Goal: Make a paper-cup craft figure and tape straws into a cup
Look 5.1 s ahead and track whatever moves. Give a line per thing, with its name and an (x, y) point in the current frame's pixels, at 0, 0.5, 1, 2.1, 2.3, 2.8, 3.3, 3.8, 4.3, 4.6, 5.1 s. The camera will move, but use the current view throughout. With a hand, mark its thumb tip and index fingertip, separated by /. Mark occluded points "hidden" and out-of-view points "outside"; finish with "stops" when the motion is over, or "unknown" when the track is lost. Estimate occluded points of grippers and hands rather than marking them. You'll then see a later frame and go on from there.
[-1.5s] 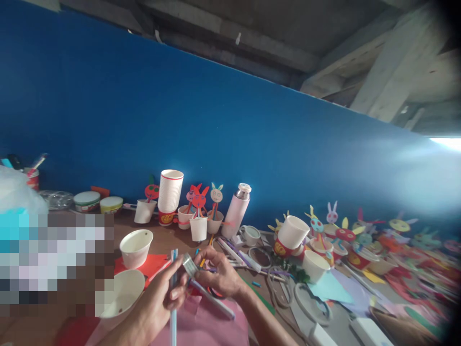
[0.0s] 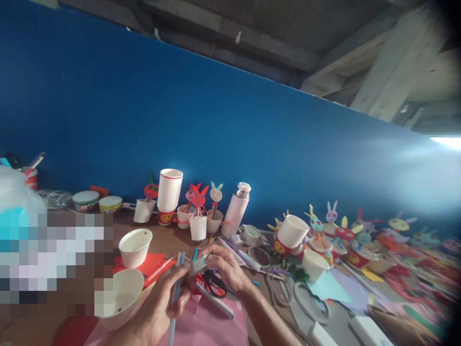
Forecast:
left hand: (191, 261)/(190, 278) (193, 271)/(192, 278) (195, 266)/(196, 275) (195, 268)/(197, 284) (193, 272)/(196, 290) (195, 271)/(197, 286) (196, 270)/(194, 285) (194, 272)/(195, 297) (195, 268)/(193, 289) (192, 268)/(192, 283) (193, 267)/(194, 283)
right hand: (207, 256)/(199, 262) (209, 254)/(197, 262) (206, 272)/(201, 255) (199, 281)/(198, 271) (202, 281)/(197, 273) (203, 275)/(198, 268) (202, 279)/(196, 266) (199, 288)/(197, 275) (200, 284)/(195, 270) (200, 277)/(195, 262) (196, 285)/(195, 269)

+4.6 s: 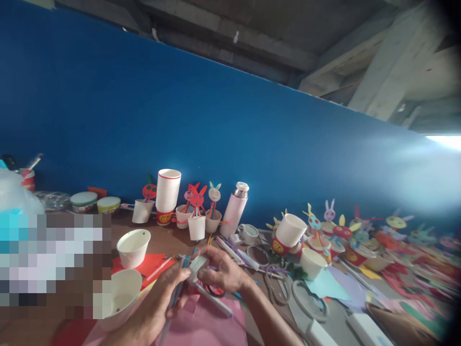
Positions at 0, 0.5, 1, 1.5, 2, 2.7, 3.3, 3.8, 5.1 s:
left hand: (190, 268)/(190, 282) (191, 267)/(192, 282) (190, 271)/(189, 280) (191, 269)/(192, 284) (190, 271)/(191, 283) (189, 272)/(191, 280) (189, 274)/(193, 276) (190, 276)/(194, 276) (190, 273)/(190, 271)
right hand: (198, 277)/(193, 262) (194, 284)/(193, 269) (196, 284)/(195, 268) (193, 288)/(194, 277) (190, 290)/(193, 278) (197, 282)/(196, 268) (193, 285)/(192, 273) (189, 293)/(190, 284) (187, 291)/(188, 277)

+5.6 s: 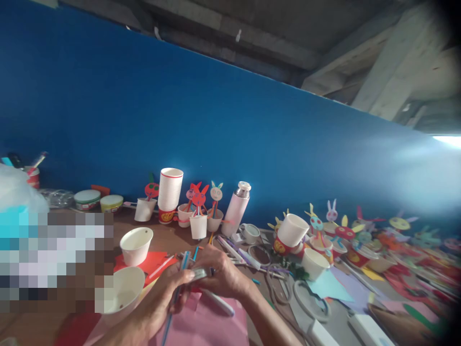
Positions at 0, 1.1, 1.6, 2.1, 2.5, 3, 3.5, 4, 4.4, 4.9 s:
roll of clear tape: (200, 275) (198, 276) (198, 271) (203, 262) (198, 265) stops
bunch of blue and pale straws: (175, 295) (175, 296) (178, 293) (178, 291) (175, 285) (178, 278) (176, 284) (175, 286) stops
left hand: (194, 269)/(192, 279) (193, 272)/(189, 275) (192, 275)/(190, 269) (194, 265)/(196, 263) (202, 266)/(199, 263) (204, 268)/(198, 265) (201, 266)/(196, 265) (196, 264)/(194, 264) (195, 261)/(197, 258) (194, 260)/(200, 257)
right hand: (189, 286)/(193, 285) (187, 285)/(193, 286) (188, 282)/(188, 275) (197, 274)/(193, 266) (206, 268)/(201, 263) (209, 273)/(203, 270) (210, 268)/(202, 267) (212, 267)/(205, 265) (206, 272)/(201, 264) (208, 271)/(199, 263)

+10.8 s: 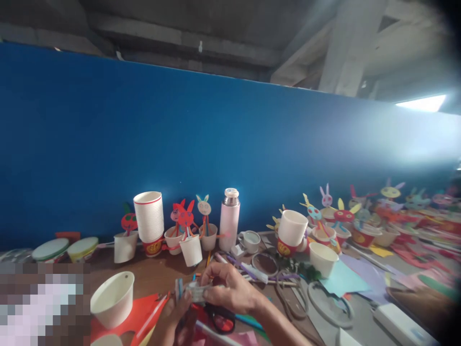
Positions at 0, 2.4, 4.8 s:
bunch of blue and pale straws: (178, 296) hidden (181, 319)
right hand: (207, 297)/(203, 290) outside/(135, 324) unknown

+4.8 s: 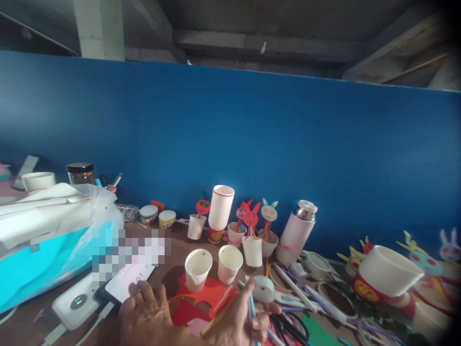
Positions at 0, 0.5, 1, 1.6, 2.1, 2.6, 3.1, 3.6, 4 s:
roll of clear tape: (262, 289) (267, 294) (264, 289) (266, 285) (276, 291) (275, 289) (274, 290) (270, 288) (274, 291)
bunch of blue and pale straws: (252, 311) (255, 314) (254, 314) (250, 310) (259, 310) (258, 307) (258, 310) (262, 313) (264, 314)
left hand: (153, 303)/(158, 288) (195, 314)/(177, 302) (261, 283)/(269, 305) (256, 273)/(260, 290) (274, 280)/(268, 279) (268, 276)/(266, 290) (260, 273)/(263, 295) (280, 288)/(271, 279) (277, 285)/(269, 293)

